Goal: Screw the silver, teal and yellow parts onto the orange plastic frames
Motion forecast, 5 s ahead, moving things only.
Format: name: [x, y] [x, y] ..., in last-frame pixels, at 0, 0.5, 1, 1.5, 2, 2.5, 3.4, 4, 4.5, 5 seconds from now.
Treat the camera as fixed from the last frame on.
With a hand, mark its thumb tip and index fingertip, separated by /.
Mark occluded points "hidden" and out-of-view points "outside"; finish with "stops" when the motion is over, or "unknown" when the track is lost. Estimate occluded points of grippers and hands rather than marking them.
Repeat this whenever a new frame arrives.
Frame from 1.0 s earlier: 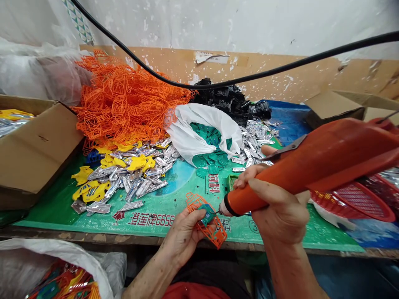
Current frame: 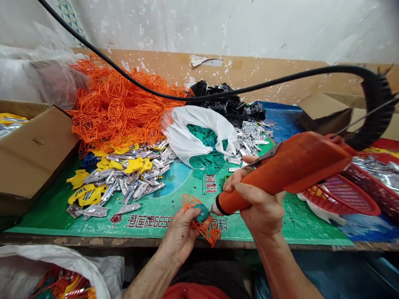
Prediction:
orange electric screwdriver: [287, 170] [293, 154] [294, 152] [281, 153] [288, 155] [292, 157] [266, 167] [262, 169] [281, 154] [281, 156]
orange plastic frame with teal part: [202, 219] [198, 216] [206, 224] [200, 220] [199, 220] [198, 220] [194, 221] [194, 222] [199, 226] [199, 228]
left hand: [201, 209]/[197, 206] [200, 205]/[193, 196] [211, 209]/[213, 208] [205, 207]/[208, 210] [203, 210]/[209, 214] [202, 212]/[208, 217] [192, 208]/[196, 206] [197, 211]/[200, 209] [206, 214]/[209, 213] [207, 212]/[208, 216]
right hand: [238, 182]/[252, 158] [245, 168]/[258, 141] [258, 166]/[262, 144] [254, 166]/[259, 143] [253, 173]/[255, 153] [249, 175]/[256, 150] [234, 176]/[243, 156] [230, 177]/[238, 163] [246, 170]/[249, 145] [245, 171]/[249, 146]

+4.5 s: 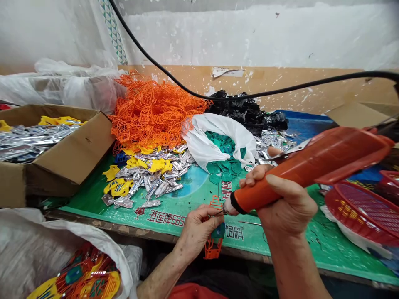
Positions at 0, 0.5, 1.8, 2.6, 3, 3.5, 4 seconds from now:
orange electric screwdriver: [309, 166] [310, 168] [312, 172] [318, 176] [307, 190] stops
left hand: [224, 218]/[226, 218] [225, 217]/[225, 221] [222, 219]/[223, 228] [215, 212]/[202, 196] [217, 220]/[216, 214] [214, 213]/[212, 212] [214, 213]/[212, 211]
right hand: [271, 178]/[274, 154] [269, 179]/[273, 156] [262, 185]/[271, 159] [266, 189]/[277, 161] [261, 201]/[271, 175] [261, 200]/[272, 176] [258, 200]/[270, 172]

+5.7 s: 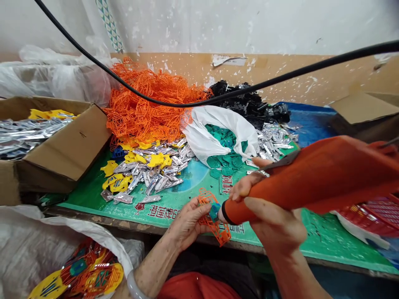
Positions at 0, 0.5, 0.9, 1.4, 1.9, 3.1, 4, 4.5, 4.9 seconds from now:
orange electric screwdriver: [305, 179] [307, 150] [321, 148] [336, 93] stops
orange plastic frame with teal part: [213, 217] [210, 218] [196, 221] [195, 213] [188, 208] [189, 204] [200, 202] [210, 200] [211, 201]
silver plastic part: hidden hidden hidden hidden hidden [191, 204] [198, 204] [211, 205] [213, 216]
left hand: [212, 204]/[213, 199] [209, 200]/[211, 201] [196, 197]/[199, 198] [188, 192]/[192, 192] [179, 187]/[183, 188] [171, 180]/[182, 185] [195, 200]/[200, 198] [205, 204]/[215, 205] [207, 220]/[218, 211]
right hand: [246, 193]/[259, 162] [273, 156]/[281, 153] [291, 144]/[314, 139] [208, 168]/[208, 168] [183, 168]/[184, 163] [197, 202]/[199, 206] [207, 202]/[209, 210] [216, 207]/[219, 203] [225, 216]/[223, 215]

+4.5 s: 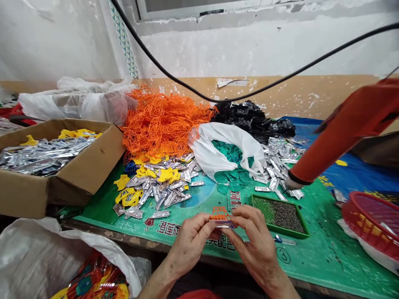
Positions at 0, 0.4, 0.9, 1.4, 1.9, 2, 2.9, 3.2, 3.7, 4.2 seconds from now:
orange plastic frame with teal part: [220, 218] [222, 220] [228, 230] [228, 233] [233, 231] [232, 231] [229, 235] [228, 235] [219, 265] [223, 246]
silver plastic part: [221, 223] [224, 236] [231, 245] [230, 249] [227, 247] [226, 246] hidden hidden [225, 257] [223, 238]
left hand: [216, 222]/[225, 223] [219, 240]/[229, 231] [216, 254]/[226, 244] [213, 255]/[225, 248] [213, 248]/[221, 244] [213, 249]/[221, 246] [215, 256]/[225, 258] [215, 253]/[227, 247] [231, 265]/[222, 277] [226, 245]/[224, 244]
right hand: [227, 227]/[229, 222] [236, 237]/[235, 236] [248, 257]/[244, 257] [245, 259]/[241, 258] [246, 258]/[238, 251] [246, 259]/[237, 252] [242, 257]/[236, 254] [240, 256]/[235, 257] [218, 262]/[227, 265] [327, 148]/[325, 131]

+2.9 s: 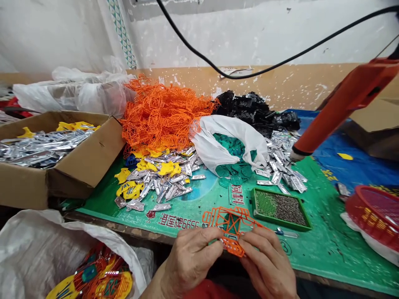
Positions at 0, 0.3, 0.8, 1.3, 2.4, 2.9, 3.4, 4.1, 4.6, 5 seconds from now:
orange electric screwdriver: [340, 106] [340, 106] [340, 106] [340, 106] [320, 163] [318, 163] [321, 163] [328, 171] [304, 172] [302, 174]
orange plastic frame with teal part: [231, 228] [230, 228] [221, 257] [224, 238] [221, 230] stops
silver plastic part: hidden hidden [227, 249] [224, 230] [222, 221] [222, 220] [223, 221] [226, 223] stops
left hand: [217, 249]/[227, 251] [216, 246]/[229, 239] [233, 257]/[223, 268] [227, 237]/[225, 236] [227, 224]/[223, 227] [227, 223]/[224, 226] [228, 224]/[226, 226] stops
right hand: [244, 249]/[238, 246] [242, 249]/[237, 249] [220, 254]/[229, 257] [338, 138]/[336, 121] [282, 167]/[295, 167] [280, 168]/[293, 168] [281, 168]/[295, 165] [263, 188]/[279, 163] [251, 189]/[265, 172] [246, 192]/[256, 179]

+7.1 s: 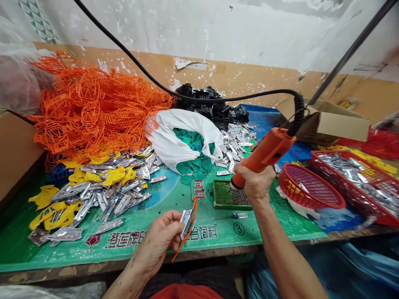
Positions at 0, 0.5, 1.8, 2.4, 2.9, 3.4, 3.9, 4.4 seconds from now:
orange electric screwdriver: [262, 157] [261, 157] [259, 165] [256, 167] [259, 167] [259, 169] [248, 175] [257, 179]
orange plastic frame with teal part: [187, 228] [188, 228] [195, 231] [195, 233] [194, 234] [194, 234] [193, 235] [191, 232]
silver plastic part: [186, 221] [186, 221] [193, 220] [194, 223] [193, 224] [193, 223] [193, 223] [190, 220]
left hand: [188, 225]/[186, 226] [189, 228]/[190, 224] [196, 220]/[194, 226] [198, 222]/[196, 226] [198, 221]/[194, 227] [198, 221]/[195, 227] [198, 219]/[196, 227] [192, 221]/[192, 228]
right hand: [236, 164]/[243, 161] [235, 164]/[242, 161] [204, 199]/[217, 162] [201, 202]/[210, 177] [203, 202]/[214, 166] [204, 202]/[213, 176] [196, 210]/[204, 175] [195, 211]/[203, 188]

